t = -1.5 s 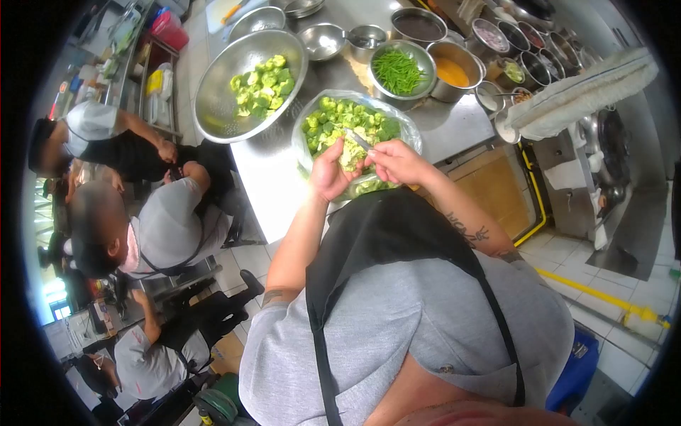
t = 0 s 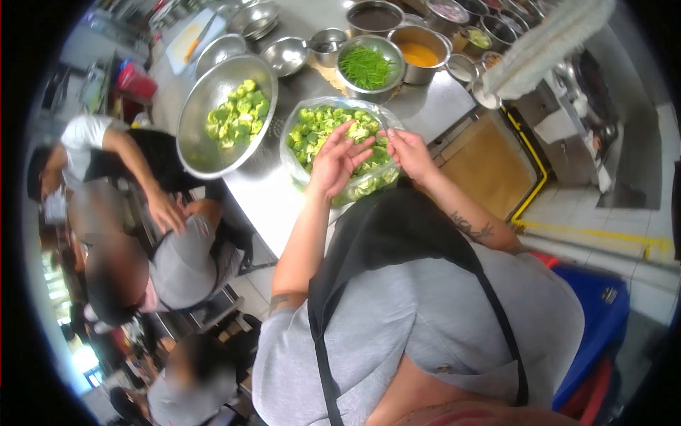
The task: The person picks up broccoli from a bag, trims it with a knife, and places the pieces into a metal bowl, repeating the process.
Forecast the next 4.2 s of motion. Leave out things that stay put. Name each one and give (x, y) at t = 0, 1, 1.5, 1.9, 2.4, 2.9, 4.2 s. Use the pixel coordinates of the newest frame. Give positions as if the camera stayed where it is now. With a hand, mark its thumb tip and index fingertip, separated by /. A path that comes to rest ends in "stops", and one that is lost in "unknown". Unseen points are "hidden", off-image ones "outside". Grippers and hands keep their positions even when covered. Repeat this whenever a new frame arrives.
small paring knife: (384, 124) (522, 168) (539, 164) (513, 136) (468, 119) (421, 129) (355, 128)
broccoli floret: (363, 128) (515, 155) (537, 151) (513, 130) (462, 118) (409, 131) (346, 133)
left hand: (350, 138)/(350, 120) (521, 170)/(520, 143) (541, 165)/(539, 142) (519, 140)/(514, 116) (474, 128)/(464, 101) (427, 136)/(420, 119) (355, 132)/(355, 120)
right hand: (389, 130)/(377, 137) (523, 175)/(521, 166) (543, 173)/(542, 165) (516, 147)/(512, 145) (474, 131)/(468, 129) (432, 134)/(433, 143) (358, 133)/(364, 144)

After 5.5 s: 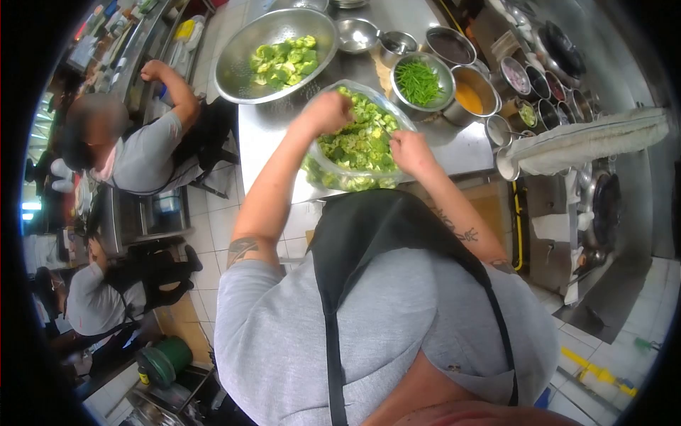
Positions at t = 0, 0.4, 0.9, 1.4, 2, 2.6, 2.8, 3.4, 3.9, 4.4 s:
small paring knife: hidden (389, 139) (391, 141) (381, 139) (380, 136) (380, 130) (377, 136) (375, 142) (378, 141) (383, 138)
left hand: (352, 119)/(346, 106) (364, 146)/(360, 126) (365, 128)/(354, 118) (365, 143)/(361, 119) (373, 149)/(367, 128) (360, 141)/(361, 123) (364, 144)/(365, 124) (369, 154)/(358, 126) (370, 148)/(365, 127) (372, 150)/(368, 128)

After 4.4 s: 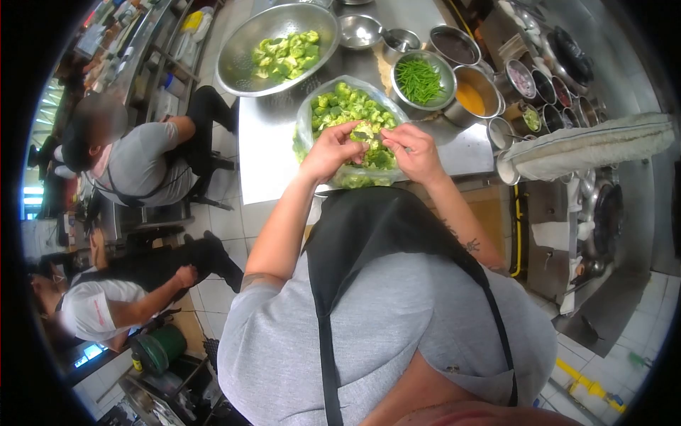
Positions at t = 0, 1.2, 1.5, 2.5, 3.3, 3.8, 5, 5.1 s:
small paring knife: (378, 135) (392, 142) (391, 142) (368, 137) (371, 138) (377, 135) stops
broccoli floret: hidden hidden hidden (346, 141) (350, 133) (359, 133) stops
left hand: (365, 146)/(363, 124) (348, 133)/(345, 126) (339, 134)/(336, 125) (352, 152)/(350, 127) (348, 140)/(356, 118) (348, 128)/(362, 114) (374, 136)/(355, 99) (372, 138)/(356, 105)

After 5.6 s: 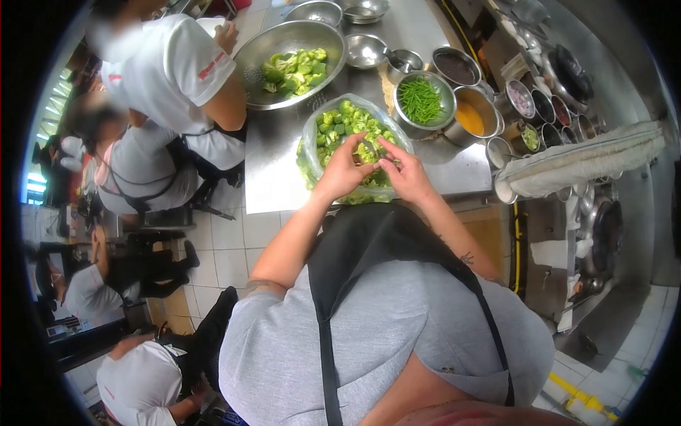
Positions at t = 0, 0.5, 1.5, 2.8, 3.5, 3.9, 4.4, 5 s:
small paring knife: (376, 152) (378, 152) (373, 156) (376, 166) (369, 156) (381, 153) (402, 168) (398, 173)
broccoli floret: (366, 152) (364, 153) (317, 113) hidden hidden hidden hidden hidden
broccoli floret: hidden hidden hidden (349, 149) (352, 152) (322, 95) hidden hidden
left hand: (376, 167)/(365, 136) (367, 169)/(370, 140) (322, 124)/(313, 105) (350, 152)/(352, 142) (355, 154)/(359, 150) (327, 109)/(312, 88) (313, 163)/(295, 147) (335, 150)/(331, 131)
right hand: (382, 161)/(379, 141) (383, 153)/(376, 148) (378, 163)/(375, 157) (372, 171)/(375, 161) (367, 160)/(369, 156) (376, 160)/(379, 152) (398, 170)/(407, 168) (394, 180)/(397, 175)

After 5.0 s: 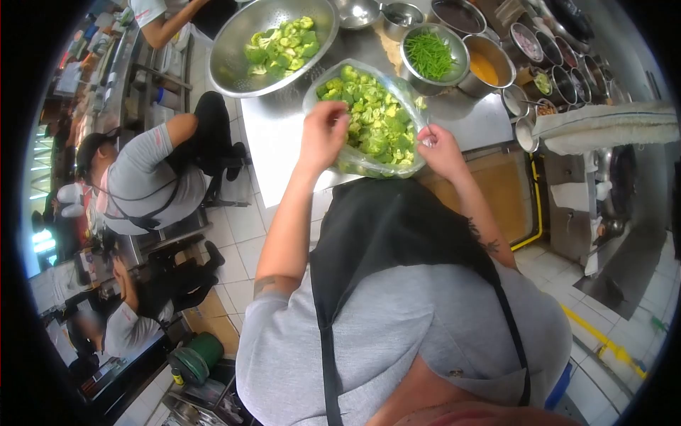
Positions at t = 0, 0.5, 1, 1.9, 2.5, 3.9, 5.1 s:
small paring knife: (421, 136) (408, 125) (386, 146) (386, 144) (384, 132) (394, 131) (374, 138)
left hand: (352, 124)/(342, 104) (374, 160)/(382, 134) (369, 155)/(376, 129) (372, 151)/(377, 129) (372, 149)/(377, 129) (295, 50)/(269, 27) (362, 139)/(368, 125)
right hand: (419, 145)/(421, 139) (413, 141)/(411, 123) (403, 154)/(393, 143) (396, 150)/(387, 140) (398, 140)/(391, 130) (401, 140)/(397, 140) (386, 149)/(380, 134)

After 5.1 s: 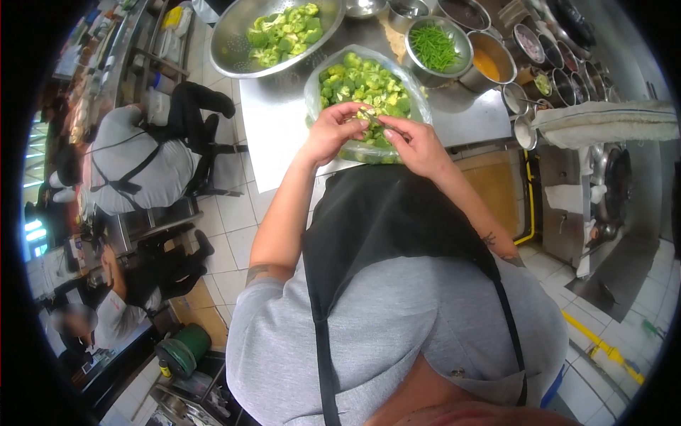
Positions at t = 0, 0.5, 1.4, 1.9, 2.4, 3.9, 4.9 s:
small paring knife: (377, 121) (382, 122) (399, 112) (391, 120) (383, 114) (388, 119) (390, 119)
broccoli floret: hidden hidden hidden (348, 120) (364, 117) (380, 121) hidden
left hand: (364, 122)/(370, 109) (381, 120)/(382, 111) (343, 89)/(341, 76) (347, 130)/(342, 117) (367, 116)/(369, 105) (378, 122)/(387, 117) (359, 117)/(362, 107)
right hand: (388, 133)/(382, 118) (390, 131)/(387, 119) (401, 125)/(395, 101) (394, 128)/(389, 118) (395, 126)/(387, 111) (397, 126)/(392, 116) (397, 131)/(390, 119)

